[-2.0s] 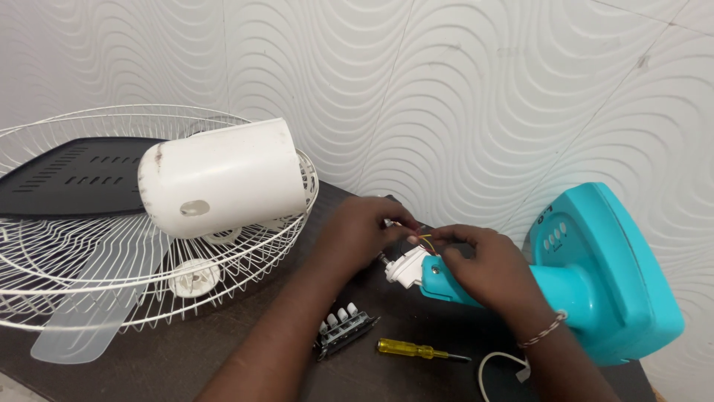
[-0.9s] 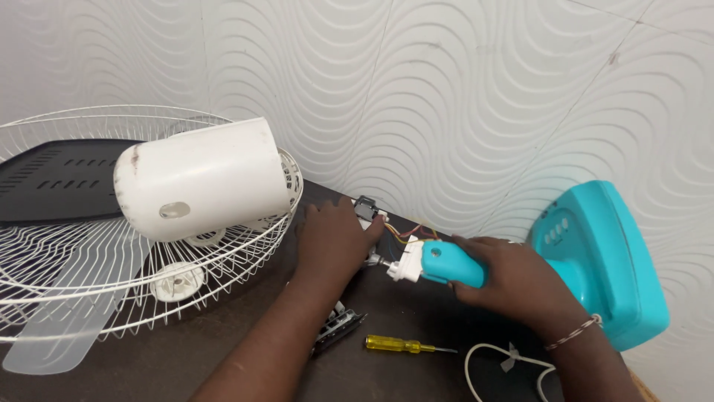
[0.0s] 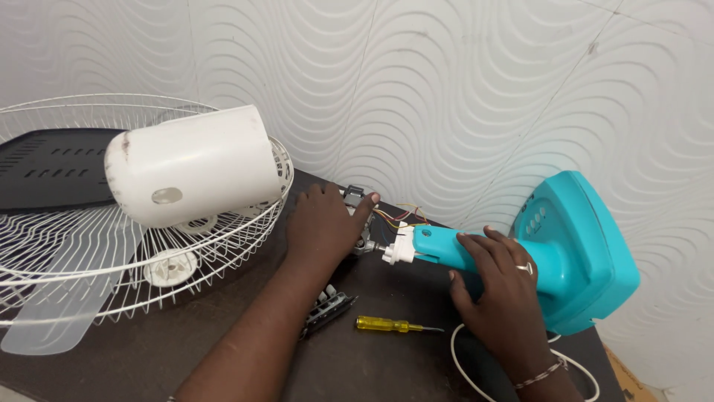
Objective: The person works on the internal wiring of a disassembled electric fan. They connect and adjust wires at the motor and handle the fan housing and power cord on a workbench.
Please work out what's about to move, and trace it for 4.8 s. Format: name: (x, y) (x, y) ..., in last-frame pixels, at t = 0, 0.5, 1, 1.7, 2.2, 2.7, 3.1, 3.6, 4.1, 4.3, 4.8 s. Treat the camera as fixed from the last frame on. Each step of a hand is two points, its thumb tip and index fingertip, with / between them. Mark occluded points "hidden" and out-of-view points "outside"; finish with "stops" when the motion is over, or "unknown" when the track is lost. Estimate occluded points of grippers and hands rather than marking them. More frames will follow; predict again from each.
teal fan stand with base: (552, 259) (575, 290) (575, 290) (575, 290) (575, 290) (575, 290) (575, 290) (560, 269) (551, 264) (545, 262) (539, 285)
small white plastic knob with pin: hidden hidden (291, 304) (264, 275) (397, 290) (400, 290) (377, 266) stops
metal fan motor with wires: (357, 214) (368, 226) (340, 247) (340, 247) (340, 247) (340, 247) (346, 233) (338, 222) (341, 223) (338, 222) (335, 236)
left hand: (377, 200)/(333, 201) (361, 252)/(345, 227) (262, 315)/(273, 282) (273, 292)/(271, 273) (415, 323)/(412, 292) (409, 311)/(406, 288) (342, 233)/(333, 216) (342, 238)/(312, 201) (344, 244)/(315, 203) (343, 233)/(313, 201) (313, 254)/(310, 237)
right hand: (454, 277)/(463, 238) (474, 284)/(470, 263) (509, 295)/(498, 283) (467, 320)/(458, 305) (429, 334)/(432, 285) (425, 306)/(423, 304) (432, 306)/(433, 297) (452, 279)/(476, 229) (448, 273)/(463, 238) (443, 270)/(463, 232) (441, 285)/(452, 249)

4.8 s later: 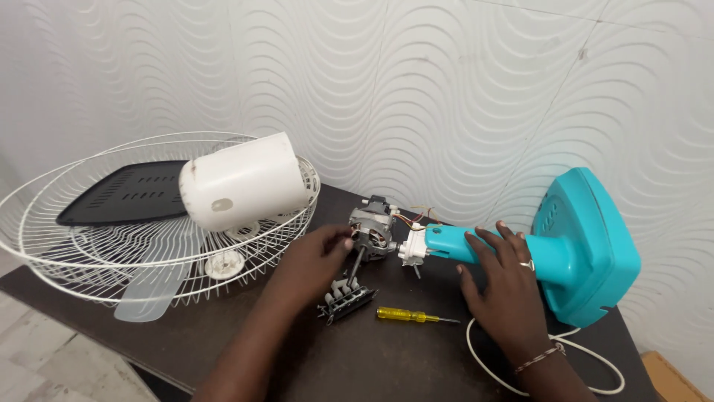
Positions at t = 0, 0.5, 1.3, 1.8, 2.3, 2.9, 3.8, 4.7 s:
teal fan stand with base: (561, 252) (561, 252) (561, 252) (561, 252) (561, 252) (561, 252) (561, 252) (569, 267)
white cylindrical motor cover: (243, 182) (243, 182) (243, 182) (244, 194) (176, 163) (138, 195) stops
left hand: (347, 245)/(345, 233) (274, 333)/(261, 296) (264, 333)/(265, 308) (239, 239)/(181, 152) (182, 226)/(139, 137) (285, 217)/(273, 182) (321, 192)/(279, 160) (374, 273)/(363, 222)
right hand: (462, 269)/(469, 236) (440, 290)/(435, 265) (417, 330)/(409, 313) (424, 335)/(418, 321) (431, 328)/(426, 317) (432, 322)/(428, 310) (442, 309)/(436, 297) (591, 298)/(626, 285)

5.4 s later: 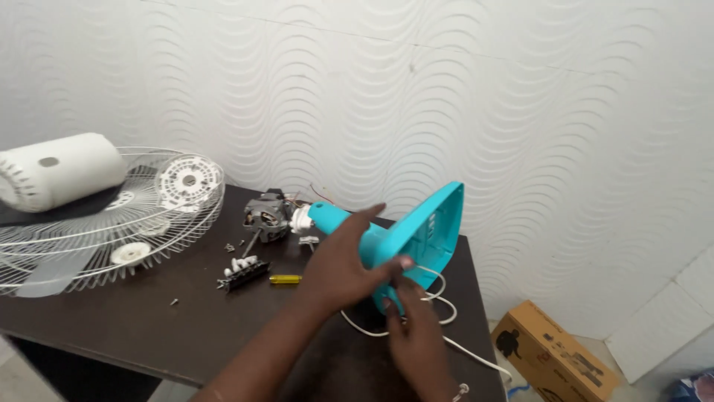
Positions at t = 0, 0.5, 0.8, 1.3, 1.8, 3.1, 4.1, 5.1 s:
teal fan stand with base: (407, 243) (400, 247) (401, 259) (396, 250) (394, 249) (396, 245) stops
white power cord: (443, 313) (426, 314) (424, 329) (461, 319) (468, 312) (438, 301) (418, 282) (421, 285)
left hand: (399, 264)/(375, 212) (376, 247)/(370, 215) (371, 235)/(363, 212) (372, 231)/(361, 207) (371, 234)/(357, 212) (369, 287)/(344, 236) (226, 282)/(208, 266) (226, 302)/(199, 278)
right hand: (387, 297)/(394, 265) (412, 317)/(443, 289) (427, 344)/(445, 324) (509, 341)/(507, 333) (563, 329)/(552, 319) (499, 303)/(497, 303) (455, 317)/(460, 314) (456, 316)/(460, 315)

